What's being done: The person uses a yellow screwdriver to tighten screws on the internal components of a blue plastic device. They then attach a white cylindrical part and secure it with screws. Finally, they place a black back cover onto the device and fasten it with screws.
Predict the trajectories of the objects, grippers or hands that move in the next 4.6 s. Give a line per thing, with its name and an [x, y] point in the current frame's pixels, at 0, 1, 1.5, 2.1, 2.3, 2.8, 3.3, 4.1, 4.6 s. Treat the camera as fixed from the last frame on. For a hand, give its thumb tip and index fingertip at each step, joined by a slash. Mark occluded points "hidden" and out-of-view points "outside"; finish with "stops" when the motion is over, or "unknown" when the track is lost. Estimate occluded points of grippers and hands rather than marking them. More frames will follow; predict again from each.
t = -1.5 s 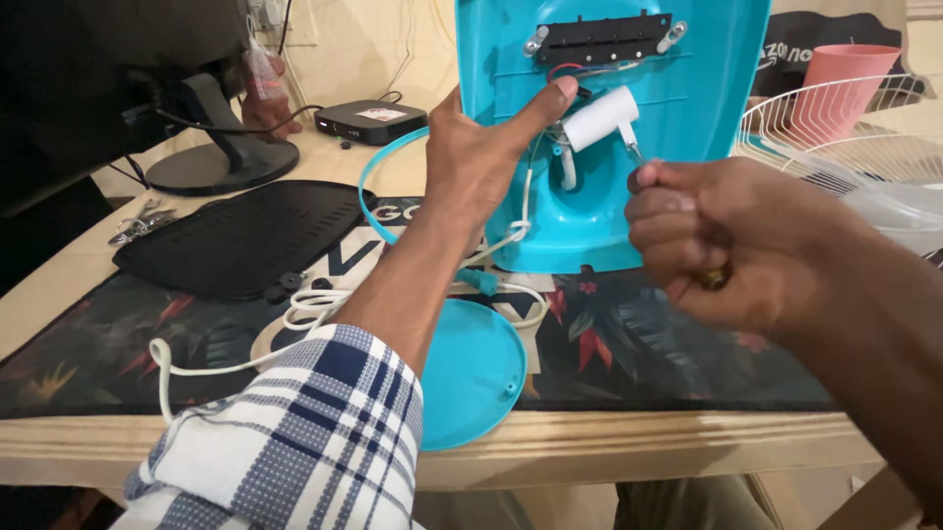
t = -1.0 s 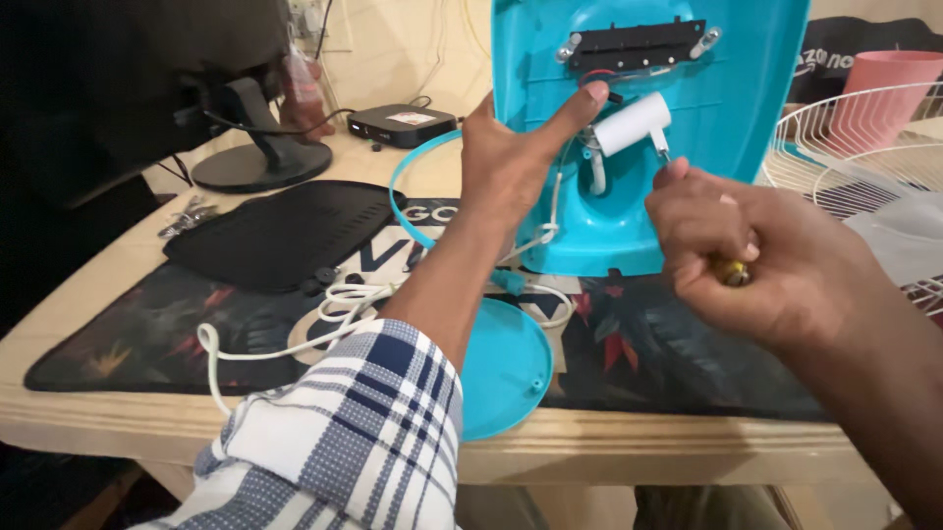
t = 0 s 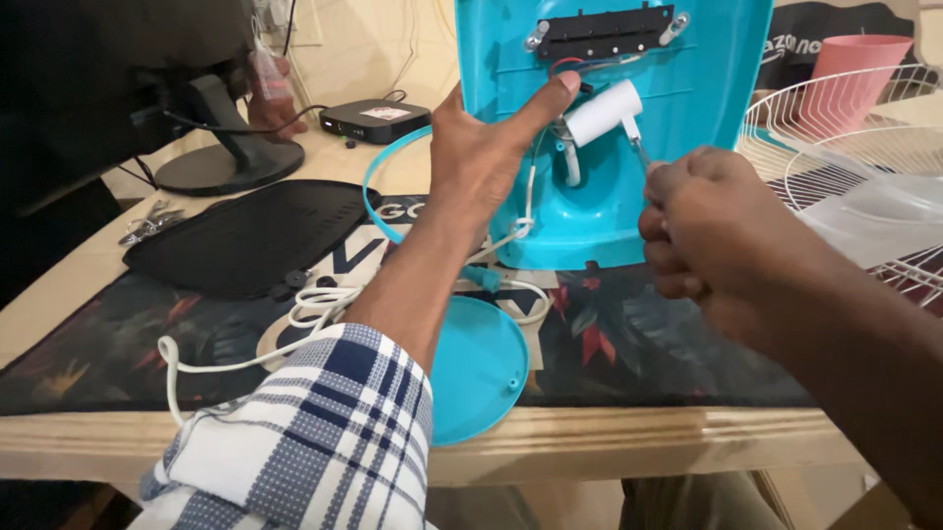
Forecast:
yellow screwdriver: [648, 166] [685, 207] [629, 164] [695, 231] [707, 226] [676, 234] [646, 275] [608, 297] [642, 259]
left hand: [573, 91]/[546, 78] [572, 96]/[547, 77] [563, 94]/[541, 80] [572, 97]/[549, 83] [569, 98]/[546, 78] [557, 96]/[541, 83] [508, 152]/[496, 153] [457, 148]/[433, 142] [493, 141]/[494, 124]
right hand: [646, 164]/[665, 198] [672, 142]/[676, 178] [634, 168]/[621, 197] [653, 165]/[660, 158] [665, 148]/[682, 145] [669, 150]/[625, 163] [624, 278]/[626, 244] [609, 310]/[601, 276] [691, 129]/[717, 112]

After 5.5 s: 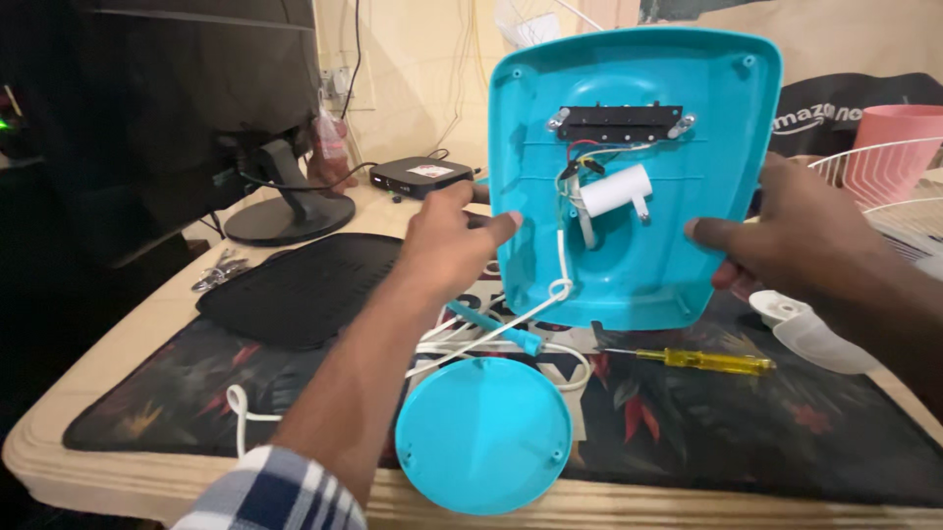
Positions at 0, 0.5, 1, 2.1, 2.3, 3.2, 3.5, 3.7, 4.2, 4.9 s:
black vented back cover: [302, 286] [302, 286] [302, 286] [253, 265] [256, 259] [372, 281] [425, 255] [456, 224] [515, 187] [597, 224]
left hand: [513, 220]/[496, 205] [352, 311]/[346, 279] [286, 340]/[297, 319] [258, 318]/[266, 292] [260, 325]/[272, 290] [200, 255]/[223, 274] [296, 224]/[301, 231] [452, 156]/[414, 179] [496, 121]/[500, 143] [491, 176]/[514, 154]
right hand: [701, 230]/[721, 216] [646, 272]/[658, 249] [536, 319]/[531, 313] [309, 269]/[317, 279] [317, 270]/[315, 284] [460, 256]/[460, 241] [521, 248]/[525, 215] [551, 263]/[555, 208] [568, 306]/[550, 262] [735, 211]/[705, 223]

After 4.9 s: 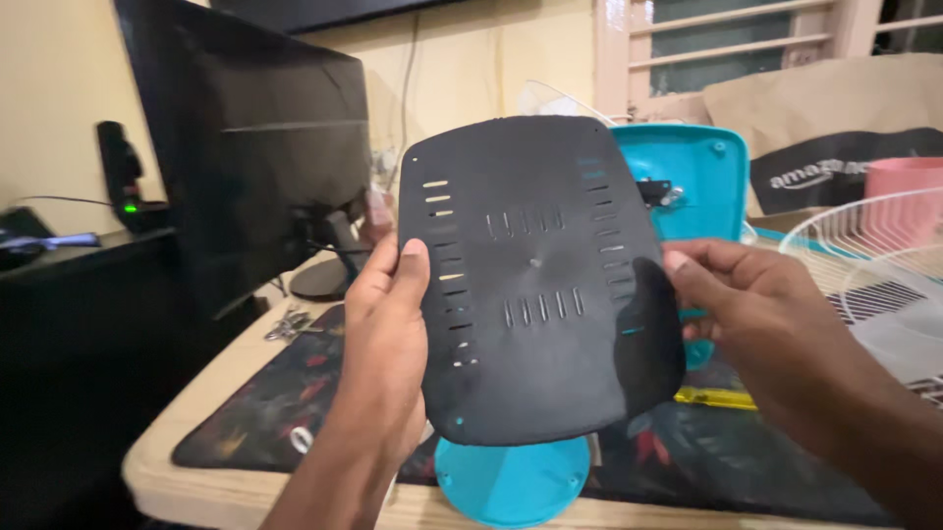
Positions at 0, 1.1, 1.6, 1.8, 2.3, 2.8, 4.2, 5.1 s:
blue plastic fan base: [690, 206] [690, 206] [690, 206] [690, 206] [690, 206] [501, 206] [503, 121] [510, 100]
black vented back cover: [538, 277] [701, 168] [707, 166] [712, 167] [686, 177] [639, 186] [632, 173] [625, 186]
white power cord: hidden [381, 403] [394, 405] [400, 402] [410, 390] [388, 407] stops
left hand: [417, 241]/[446, 218] [510, 354]/[514, 346] [569, 338]/[584, 335] [584, 343]/[601, 342] [579, 359]/[599, 352] [553, 369]/[500, 317] [560, 340]/[487, 280] [524, 283]/[493, 236]
right hand: [668, 263]/[647, 273] [827, 218]/[828, 210] [835, 220]/[844, 208] [841, 219]/[853, 208] [796, 227]/[807, 223] [739, 230]/[741, 243] [729, 223]/[747, 223] [725, 234]/[776, 191]

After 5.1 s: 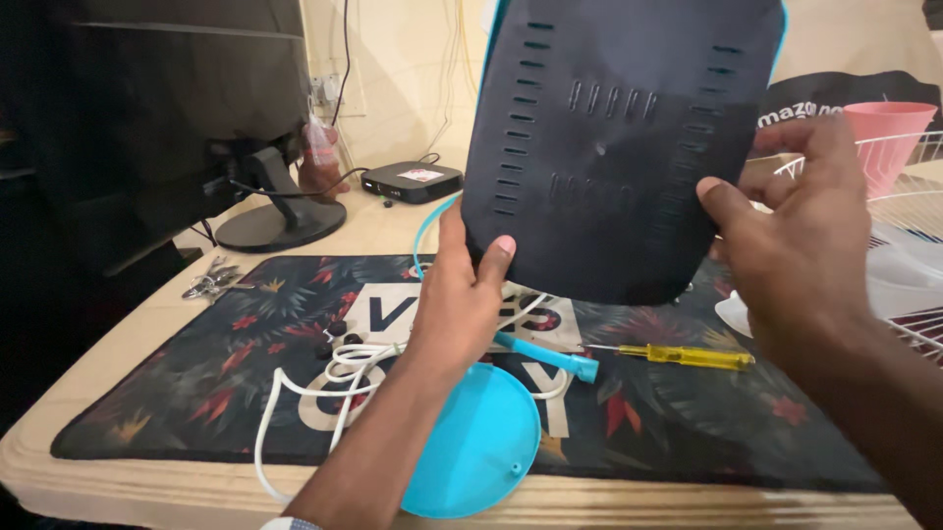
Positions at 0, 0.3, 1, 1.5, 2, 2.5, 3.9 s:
blue plastic fan base: [494, 44] [490, 47] [489, 60] [504, 134] [505, 219] [573, 26] [501, 78]
black vented back cover: [609, 141] [610, 139] [616, 121] [678, 110] [672, 150] [602, 195] [631, 138]
left hand: [504, 240]/[473, 193] [506, 232]/[476, 179] [507, 215]/[477, 152] [480, 204]/[466, 157] [436, 170]/[478, 181] [444, 181]/[480, 185] [455, 184]/[457, 184]
right hand: [707, 189]/[759, 146] [702, 184]/[745, 169] [724, 165]/[746, 161] [830, 121]/[849, 107] [805, 19]/[796, 67] [676, 55]/[685, 25] [822, 33]/[845, 4]

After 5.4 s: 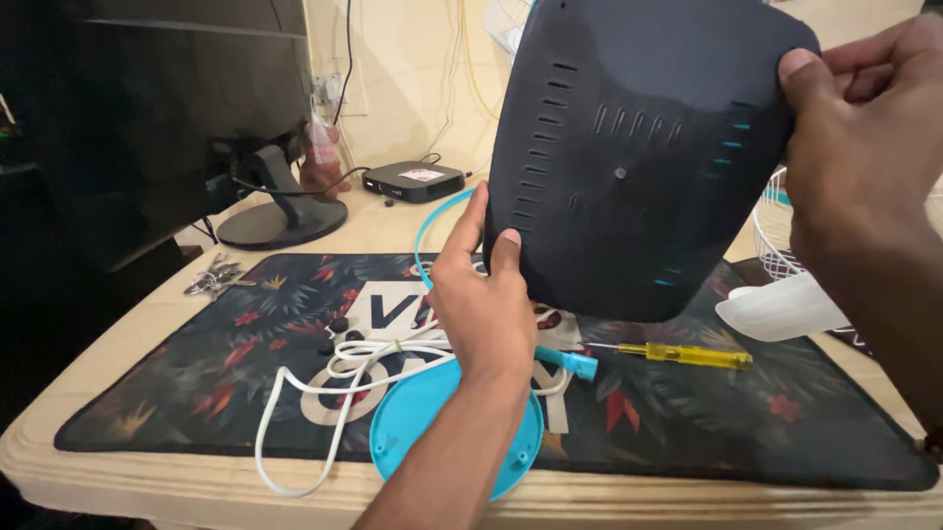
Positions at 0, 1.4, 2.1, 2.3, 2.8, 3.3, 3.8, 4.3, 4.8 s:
blue plastic fan base: hidden [512, 87] hidden hidden hidden [494, 75] stops
black vented back cover: [631, 162] [633, 186] [630, 192] [629, 189] [610, 182] [612, 184] [614, 184] [620, 183] [622, 190]
left hand: [512, 233]/[480, 186] [526, 164]/[473, 148] [557, 80]/[532, 38] [558, 83]/[528, 50] [545, 88]/[492, 70] [583, 203]/[535, 163] [585, 202]/[537, 168] stops
right hand: [794, 68]/[826, 74] [741, 95]/[746, 80] [736, 105]/[774, 49] [745, 94]/[725, 99] [720, 80]/[702, 100] [730, 83]/[706, 98] [670, 152]/[710, 115] [676, 174]/[709, 145] [656, 195]/[736, 121]

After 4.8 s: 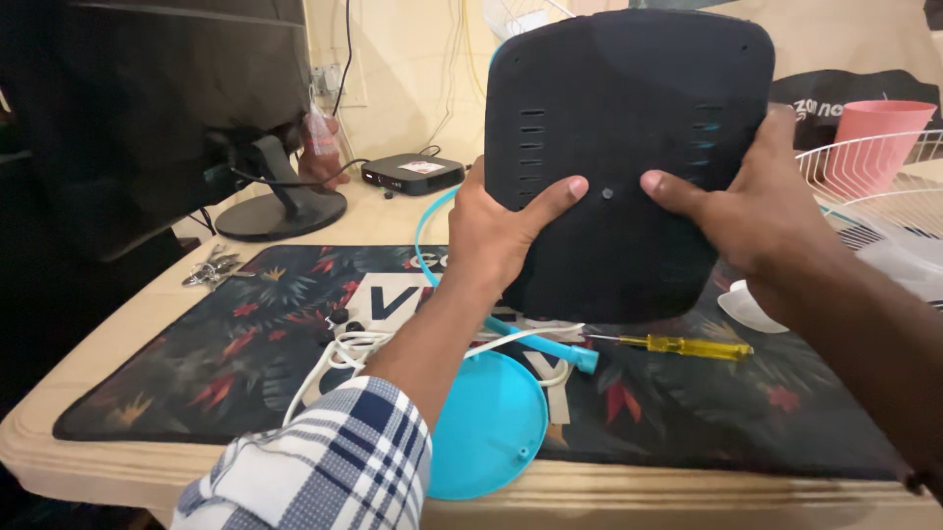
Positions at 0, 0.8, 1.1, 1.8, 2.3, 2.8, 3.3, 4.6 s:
black vented back cover: [616, 177] [630, 174] [620, 176] [605, 174] [604, 175] [613, 166] [612, 153] [612, 153]
small black rubber foot with screw: [337, 315] hidden hidden [321, 310] [375, 230] [582, 124] [588, 122] [598, 127]
left hand: [584, 184]/[527, 157] [503, 226]/[469, 216] [312, 287]/[323, 272] [317, 319]/[336, 309] [389, 236]/[403, 231] [573, 135]/[601, 128] [577, 137]/[599, 131] [584, 141]/[605, 134]
right hand: [650, 181]/[730, 107] [662, 183]/[736, 126] [653, 187]/[697, 172] [638, 186]/[697, 157] [632, 183]/[692, 131] [638, 178]/[710, 131] [660, 145]/[716, 84] [623, 142]/[628, 128]

